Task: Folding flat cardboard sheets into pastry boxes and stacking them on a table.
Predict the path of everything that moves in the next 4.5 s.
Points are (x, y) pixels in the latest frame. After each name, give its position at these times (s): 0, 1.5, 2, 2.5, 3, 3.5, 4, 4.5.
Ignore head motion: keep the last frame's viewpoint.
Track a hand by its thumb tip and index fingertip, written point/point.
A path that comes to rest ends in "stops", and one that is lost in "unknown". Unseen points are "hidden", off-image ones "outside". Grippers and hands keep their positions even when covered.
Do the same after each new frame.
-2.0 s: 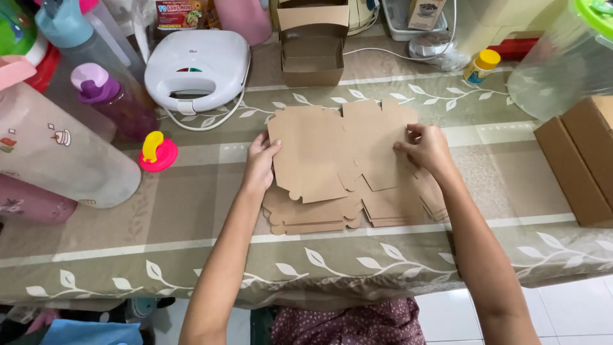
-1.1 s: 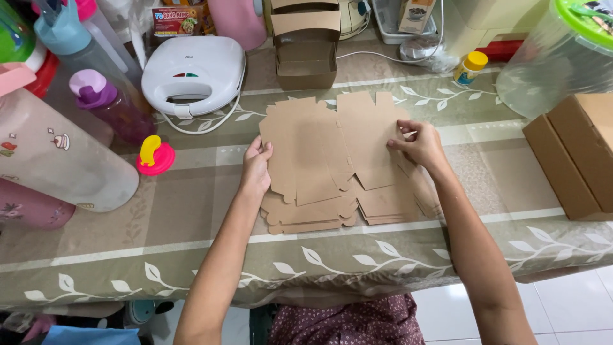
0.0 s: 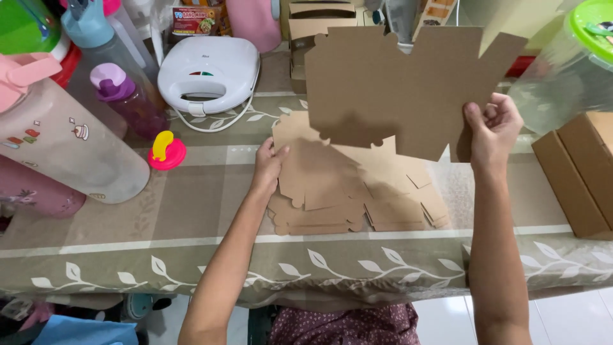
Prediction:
brown cardboard pastry box blank: (402, 92) (356, 148) (362, 153) (368, 142) (363, 140) (365, 137) (364, 141) (363, 134)
left hand: (287, 146)/(280, 137) (341, 197)/(336, 198) (315, 191)/(324, 188) (330, 172)/(324, 158) (334, 137)/(310, 123) (354, 168)/(357, 168) (319, 168)/(323, 169) (329, 176)/(314, 136)
right hand: (471, 103)/(480, 101) (373, 200)/(380, 169) (399, 204)/(401, 178) (422, 155)/(422, 151) (391, 132)/(405, 122) (361, 165)/(382, 114) (391, 175)/(406, 133) (414, 139)/(425, 127)

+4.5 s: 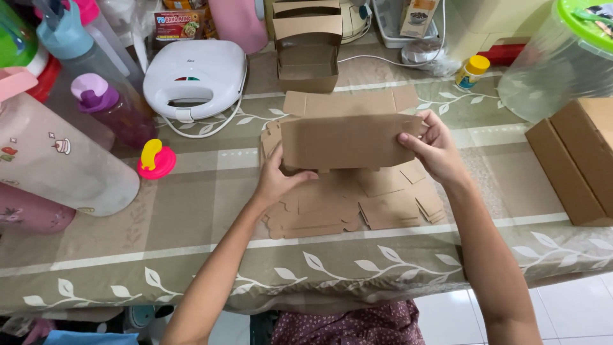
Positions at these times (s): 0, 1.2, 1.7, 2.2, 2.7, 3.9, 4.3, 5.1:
brown cardboard pastry box blank: (351, 132) (347, 133) (343, 135) (345, 131) (348, 128) (344, 161) (349, 163) (344, 132)
left hand: (318, 177)/(301, 137) (331, 165)/(335, 162) (307, 165)/(306, 165) (305, 161)/(294, 155) (328, 145)/(304, 157) (315, 196)/(311, 182) (319, 198)/(315, 179) (319, 147)/(288, 131)
right hand: (402, 135)/(412, 122) (352, 157)/(346, 166) (385, 155)/(385, 161) (389, 160)/(396, 144) (395, 133)/(402, 117) (383, 197)/(378, 187) (390, 218)/(378, 198) (381, 139)/(396, 109)

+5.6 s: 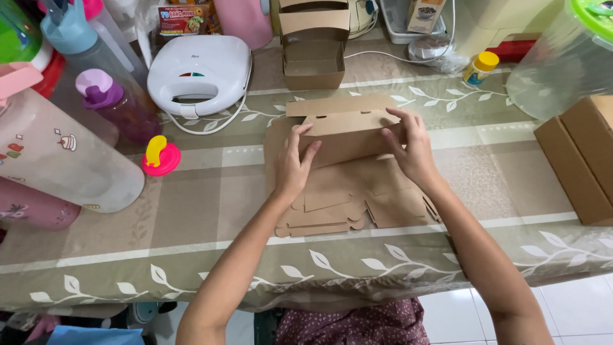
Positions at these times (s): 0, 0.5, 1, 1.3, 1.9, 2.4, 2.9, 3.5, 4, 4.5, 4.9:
brown cardboard pastry box blank: (347, 130) (343, 130) (347, 131) (346, 130) (363, 112) (365, 112) (363, 113) (362, 115) (365, 115) (363, 130) (375, 119)
left hand: (321, 141)/(310, 122) (338, 169)/(342, 167) (336, 170)/(332, 174) (313, 172)/(311, 174) (297, 125)/(295, 111) (317, 127)/(300, 122) (340, 137)/(338, 136) (332, 137)/(333, 139) (331, 135)/(331, 130) (305, 129)/(296, 116) (317, 136)/(301, 95)
right hand: (384, 132)/(390, 110) (371, 145)/(365, 133) (382, 159)/(377, 166) (395, 157)/(388, 164) (413, 145)/(415, 126) (403, 131)/(411, 119) (406, 128)/(407, 124) (394, 135)/(390, 136) (392, 145)/(391, 142) (437, 119)/(415, 118) (415, 137)/(420, 109)

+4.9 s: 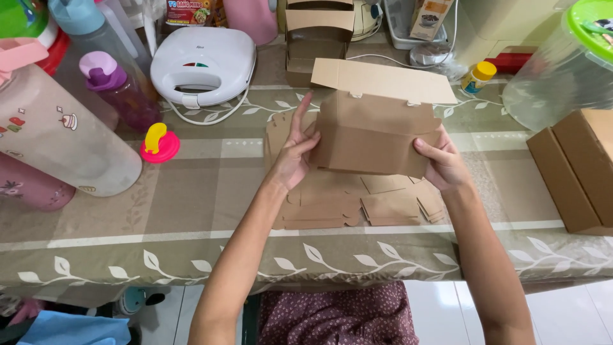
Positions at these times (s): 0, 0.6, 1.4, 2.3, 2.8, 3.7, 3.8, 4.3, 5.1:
brown cardboard pastry box blank: (375, 120) (368, 115) (368, 103) (342, 114) (351, 114) (360, 117) (358, 120) (363, 111) (367, 111)
left hand: (319, 132)/(306, 92) (320, 132)/(318, 111) (332, 129)/(328, 117) (320, 127)/(319, 120) (323, 133)/(324, 128) (332, 138)/(331, 135) (327, 136)/(323, 132) (335, 139)/(334, 144) (340, 137)/(334, 131)
right hand: (413, 140)/(419, 113) (408, 140)/(412, 121) (402, 130)/(410, 115) (393, 125)/(385, 123) (398, 121)/(392, 113) (377, 141)/(380, 123) (381, 136)/(385, 118) (392, 128)/(394, 126) (400, 129)/(402, 131)

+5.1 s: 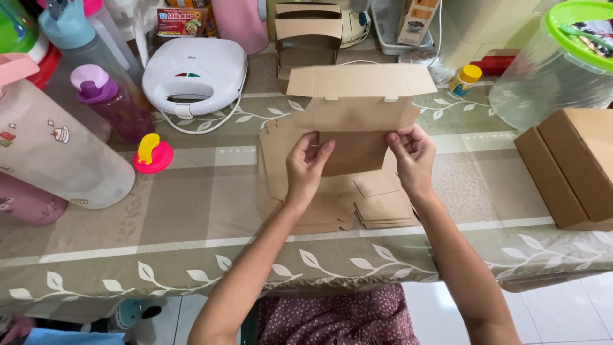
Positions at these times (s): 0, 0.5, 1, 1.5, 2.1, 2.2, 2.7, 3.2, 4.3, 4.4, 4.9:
brown cardboard pastry box blank: (356, 117) (356, 99) (348, 100) (337, 101) (347, 108) (351, 107) (360, 102) (357, 101) (355, 125) (354, 128) (354, 133)
left hand: (331, 144)/(325, 138) (302, 134)/(287, 118) (310, 132)/(304, 121) (311, 132)/(316, 133) (320, 140)/(326, 140) (322, 141)/(327, 141) (317, 135)/(287, 116) (311, 134)/(282, 112) (324, 149)/(325, 155) (323, 136)/(323, 139) (324, 140)/(323, 145)
right hand: (390, 134)/(392, 135) (386, 137)/(385, 141) (377, 141)/(376, 144) (380, 130)/(401, 116) (388, 133)/(386, 128) (389, 133)/(386, 129) (396, 133)/(399, 131) (386, 137)/(384, 136) (389, 136)/(388, 126) (387, 137)/(383, 134) (394, 132)/(397, 133)

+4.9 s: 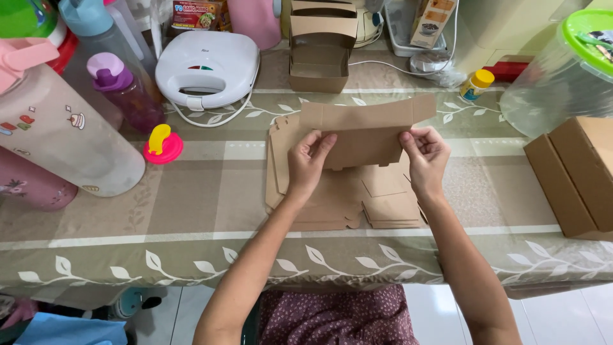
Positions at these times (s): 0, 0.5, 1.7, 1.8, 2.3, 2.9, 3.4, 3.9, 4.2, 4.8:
brown cardboard pastry box blank: (364, 132) (366, 118) (361, 126) (362, 127) (368, 133) (371, 131) (392, 147) (370, 126) (365, 127) (362, 124)
left hand: (335, 137)/(333, 143) (328, 135)/(324, 134) (319, 125)/(326, 128) (322, 129)/(328, 137) (334, 138)/(342, 142) (352, 148)/(356, 129) (353, 169)/(351, 164) (344, 149)/(344, 140) stops
right hand: (404, 133)/(407, 133) (390, 138)/(397, 132) (398, 131)/(436, 113) (410, 131)/(441, 112) (403, 135)/(398, 126) (425, 125)/(408, 128) (465, 117)/(454, 114) (376, 146)/(379, 131) (366, 150)/(381, 140) (361, 149)/(381, 143)

